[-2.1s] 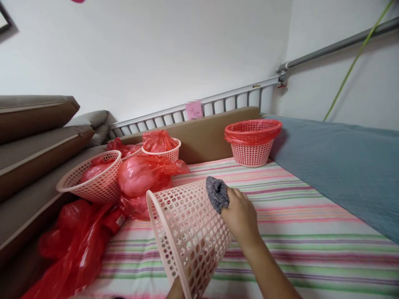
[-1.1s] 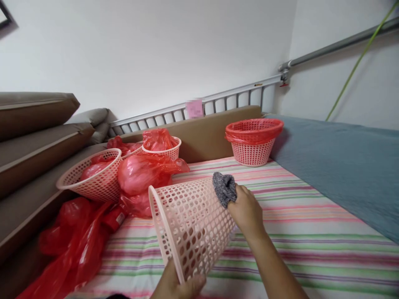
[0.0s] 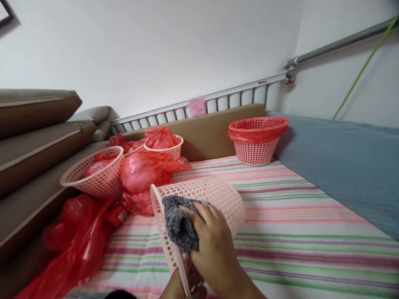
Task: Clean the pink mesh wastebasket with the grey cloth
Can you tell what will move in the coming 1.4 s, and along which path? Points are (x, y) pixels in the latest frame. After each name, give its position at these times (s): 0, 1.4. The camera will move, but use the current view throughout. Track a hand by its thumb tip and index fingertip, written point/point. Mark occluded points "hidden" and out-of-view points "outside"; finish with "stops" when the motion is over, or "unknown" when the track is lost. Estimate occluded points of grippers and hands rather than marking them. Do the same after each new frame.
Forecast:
pink mesh wastebasket: (196, 224) (183, 221)
grey cloth: (181, 222) (203, 201)
left hand: (206, 291)/(206, 244) (196, 258)/(190, 221)
right hand: (200, 236)/(181, 207) (216, 213)/(205, 195)

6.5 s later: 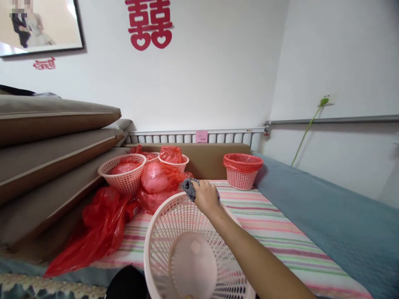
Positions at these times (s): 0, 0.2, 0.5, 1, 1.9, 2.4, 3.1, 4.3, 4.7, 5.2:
pink mesh wastebasket: hidden hidden hidden (198, 242) (198, 253) (199, 252) (199, 251) (201, 262) (206, 266) (199, 255)
grey cloth: (190, 189) (184, 192) (180, 192) (193, 189) (210, 199) (199, 191) (180, 199) (171, 212) (204, 209) (194, 199)
right hand: (197, 191)/(193, 184) (189, 196)/(184, 185) (185, 198)/(180, 184) (200, 190)/(196, 183) (219, 202)/(216, 198) (205, 194)/(201, 187) (182, 210)/(178, 188) (179, 208)/(171, 201) (212, 213)/(207, 199) (206, 201)/(195, 188)

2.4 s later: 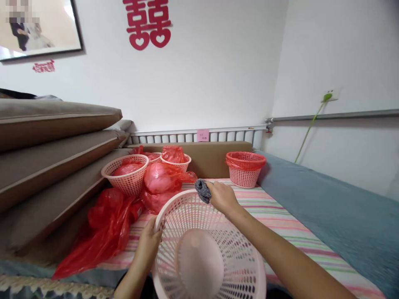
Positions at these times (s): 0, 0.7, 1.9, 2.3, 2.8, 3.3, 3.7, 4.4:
pink mesh wastebasket: (206, 251) (206, 250) (209, 261) (214, 265) (207, 255) (202, 261) (200, 257) (213, 258)
grey cloth: (203, 190) (185, 198) (176, 212) (210, 208) (199, 199) (207, 210) (236, 224) (216, 203)
left hand: (162, 229)/(165, 218) (176, 214)/(180, 208) (170, 236)/(172, 233) (174, 238)/(175, 234) (176, 214)/(176, 216) (172, 223)/(172, 226) (167, 225)/(168, 222) (184, 229)/(185, 217)
right hand: (210, 193)/(205, 186) (187, 209)/(183, 188) (185, 208)/(176, 200) (218, 212)/(212, 198) (212, 200)/(200, 188) (217, 216)/(210, 198) (244, 235)/(239, 214) (228, 211)/(217, 190)

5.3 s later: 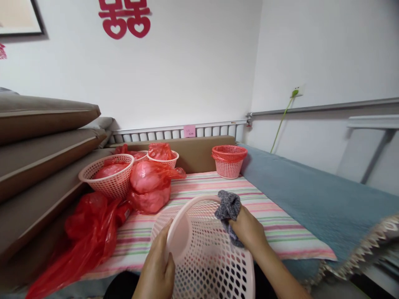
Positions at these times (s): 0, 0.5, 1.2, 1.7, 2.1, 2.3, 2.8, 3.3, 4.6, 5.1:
pink mesh wastebasket: (203, 249) (186, 255) (190, 249) (190, 250) (188, 252) (187, 247) (179, 250) (178, 255) (180, 256) (180, 249)
grey cloth: (228, 208) (175, 201) (209, 203) (187, 199) (180, 198) (205, 200) (186, 197) (173, 200) (170, 206) (196, 199)
left hand: (170, 249)/(171, 222) (165, 215)/(173, 207) (157, 228)/(158, 215) (167, 220)/(176, 208) (165, 221)/(171, 206) (160, 227)/(164, 211) (157, 216)/(164, 209) (153, 226)/(158, 213) (160, 224)/(167, 210) (154, 226)/(159, 212)
right hand: (231, 214)/(230, 204) (188, 203)/(178, 187) (215, 211)/(212, 197) (198, 203)/(188, 186) (192, 201)/(183, 185) (209, 207)/(209, 194) (194, 203)/(187, 186) (184, 203)/(176, 189) (182, 205)/(172, 192) (202, 206)/(199, 190)

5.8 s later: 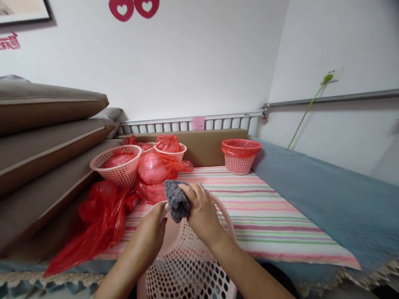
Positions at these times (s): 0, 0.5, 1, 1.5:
pink mesh wastebasket: (186, 253) (189, 246) (185, 249) (180, 247)
grey cloth: (177, 200) (216, 202) (170, 199) (199, 197)
left hand: (167, 215)/(174, 203) (167, 218)/(172, 205) (168, 211)/(176, 212) (159, 217)/(163, 211)
right hand: (188, 201)/(179, 186) (221, 211)/(219, 196) (186, 200)/(175, 184) (205, 205)/(204, 188)

